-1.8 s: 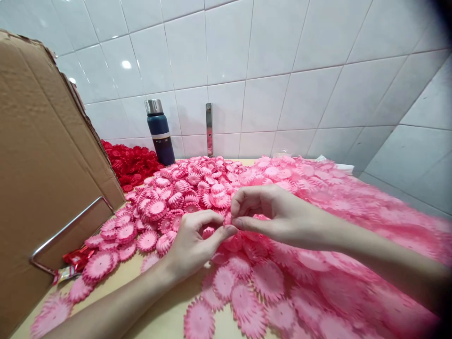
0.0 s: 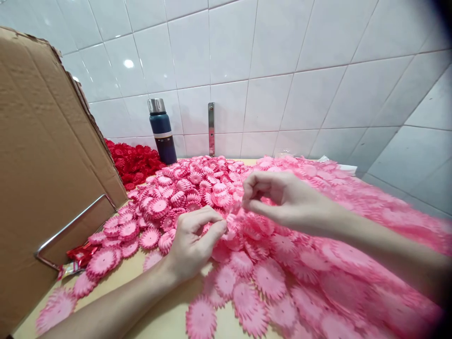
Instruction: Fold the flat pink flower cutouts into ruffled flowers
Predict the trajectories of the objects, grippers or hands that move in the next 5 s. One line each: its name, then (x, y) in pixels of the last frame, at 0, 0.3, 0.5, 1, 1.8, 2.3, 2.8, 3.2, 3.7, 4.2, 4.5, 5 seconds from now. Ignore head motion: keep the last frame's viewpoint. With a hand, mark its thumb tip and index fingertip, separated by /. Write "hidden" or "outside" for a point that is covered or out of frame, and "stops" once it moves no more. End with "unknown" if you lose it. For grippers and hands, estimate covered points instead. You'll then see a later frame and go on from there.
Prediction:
pink flower cutout stack: (230, 223) (226, 221) (226, 218) (231, 218) (226, 212) (231, 215) (232, 215) (233, 217) (232, 220) (230, 215) stops
thin pink flower cutout: (240, 208) (250, 180) hidden hidden hidden hidden hidden hidden hidden hidden hidden hidden
thin pink flower cutout: hidden hidden hidden hidden hidden hidden hidden hidden (237, 212) (246, 188) hidden hidden
left hand: (225, 219)/(228, 237) (229, 216)/(226, 244) (234, 219)/(231, 230) (235, 224)/(236, 236) (227, 216)/(225, 234) (238, 222)/(232, 229) (236, 224)/(237, 230) (237, 225)/(240, 229) (231, 224)/(234, 233) (231, 221)/(229, 222) (239, 222)/(237, 226) (233, 218)/(234, 229)
right hand: (245, 206)/(250, 203) (253, 182)/(262, 177) (241, 204)/(245, 200) (238, 217)/(237, 216) (248, 198)/(253, 190) (240, 210)/(242, 204) (239, 218)/(238, 210) (240, 225)/(237, 210) (244, 213)/(242, 207) (250, 191)/(257, 183) (240, 207)/(244, 202) (242, 209)/(242, 206)

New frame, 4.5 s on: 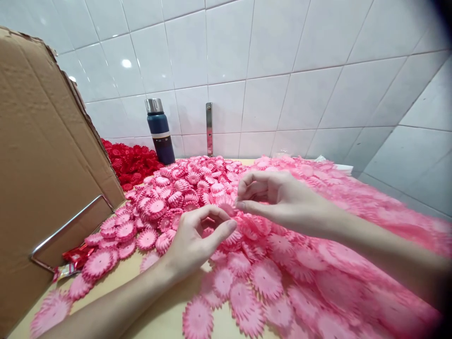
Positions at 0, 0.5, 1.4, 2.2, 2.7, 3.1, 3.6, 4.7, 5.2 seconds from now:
left hand: (236, 222)/(234, 226) (229, 218)/(231, 229) (236, 223)/(230, 228) (221, 216)/(222, 227) (224, 219)/(227, 227) (218, 215)/(220, 225) (225, 214)/(226, 224) (214, 204)/(213, 197) (235, 226)/(229, 210)
right hand: (236, 208)/(241, 202) (238, 210)/(239, 206) (237, 208)/(240, 205) (250, 197)/(249, 196) (239, 224)/(232, 205) (256, 186)/(257, 185) (241, 211)/(237, 211) (235, 246)/(233, 231) (240, 205)/(235, 210)

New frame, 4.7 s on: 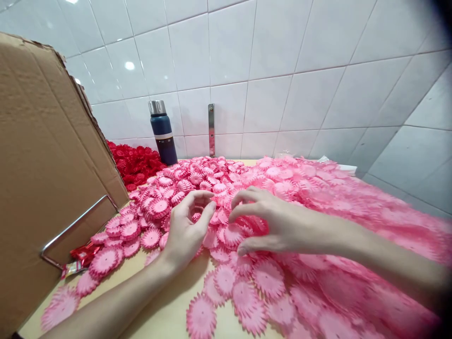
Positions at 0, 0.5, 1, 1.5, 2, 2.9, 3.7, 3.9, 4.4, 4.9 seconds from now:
thin pink flower cutout: hidden (233, 204) (231, 205) (231, 203) (228, 212) hidden hidden hidden hidden hidden
left hand: (216, 204)/(216, 197) (238, 226)/(232, 210) (228, 217)/(227, 211) (230, 216)/(227, 209) (234, 220)/(234, 217) (191, 189)/(197, 180) (186, 188)/(192, 185) (189, 188)/(197, 188) (212, 201)/(210, 194) (205, 198)/(204, 192)
right hand: (238, 245)/(235, 230) (242, 205)/(237, 210) (240, 204)/(237, 211) (239, 203)/(235, 205) (235, 216)/(229, 208) (223, 264)/(213, 278) (202, 248)/(204, 259) (218, 222)/(211, 228) (234, 191)/(235, 190) (222, 226)/(220, 235)

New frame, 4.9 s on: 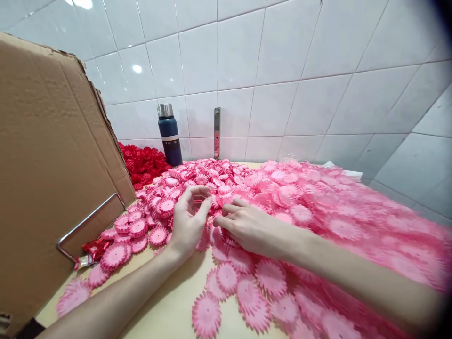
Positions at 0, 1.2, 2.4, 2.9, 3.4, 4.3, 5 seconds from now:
thick pink flower cutout stack: hidden (221, 205) (217, 206) (215, 233) (216, 219) (222, 200) (228, 204)
left hand: (212, 198)/(211, 193) (221, 211)/(220, 196) (228, 215)/(222, 191) (208, 200)/(214, 188) (210, 201)/(214, 190) (226, 213)/(220, 189) (230, 217)/(228, 201)
right hand: (228, 226)/(225, 235) (234, 192)/(231, 179) (223, 213)/(223, 213) (228, 228)/(226, 230) (238, 215)/(219, 214) (232, 195)/(229, 195) (233, 199)/(236, 209)

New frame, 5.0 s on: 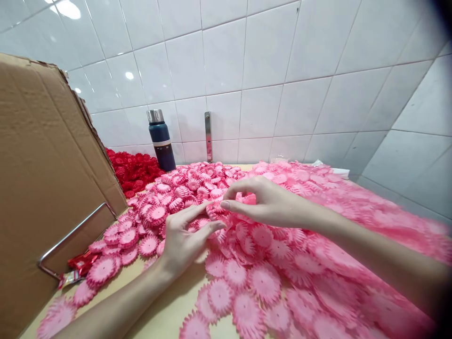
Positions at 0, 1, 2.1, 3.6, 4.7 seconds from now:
left hand: (221, 223)/(218, 206) (223, 224)/(216, 196) (220, 221)/(214, 199) (225, 227)/(223, 205) (214, 215)/(213, 209)
right hand: (221, 205)/(225, 215) (220, 210)/(218, 209) (222, 217)/(220, 210) (225, 224)/(221, 212) (233, 218)/(230, 210)

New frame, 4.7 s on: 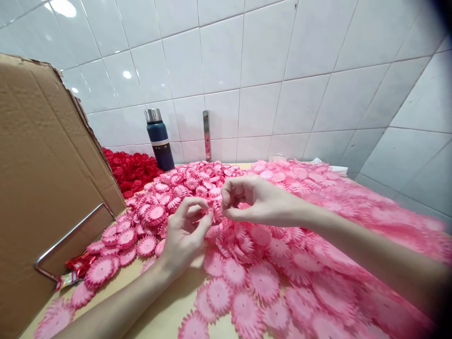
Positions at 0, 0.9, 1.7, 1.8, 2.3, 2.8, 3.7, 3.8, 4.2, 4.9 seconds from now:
thick pink flower cutout stack: (215, 212) (217, 211) (217, 209) (217, 209) (218, 208) (218, 209) (205, 200) (210, 205) (215, 208) (215, 209)
left hand: (212, 215)/(211, 208) (218, 217)/(224, 218) (213, 215)/(217, 216) (213, 215)/(218, 215) (213, 217)/(216, 216) (214, 221)/(219, 217) (205, 204)/(206, 203) (210, 209)/(212, 209) (213, 212)/(220, 214) (214, 215)/(221, 216)
right hand: (231, 217)/(228, 210) (224, 217)/(224, 211) (236, 206)/(233, 211) (229, 210)/(230, 209) (231, 212)/(239, 219) (232, 211)/(243, 215) (231, 193)/(245, 197) (229, 194)/(236, 187) (220, 213)/(225, 221) (222, 219)/(227, 224)

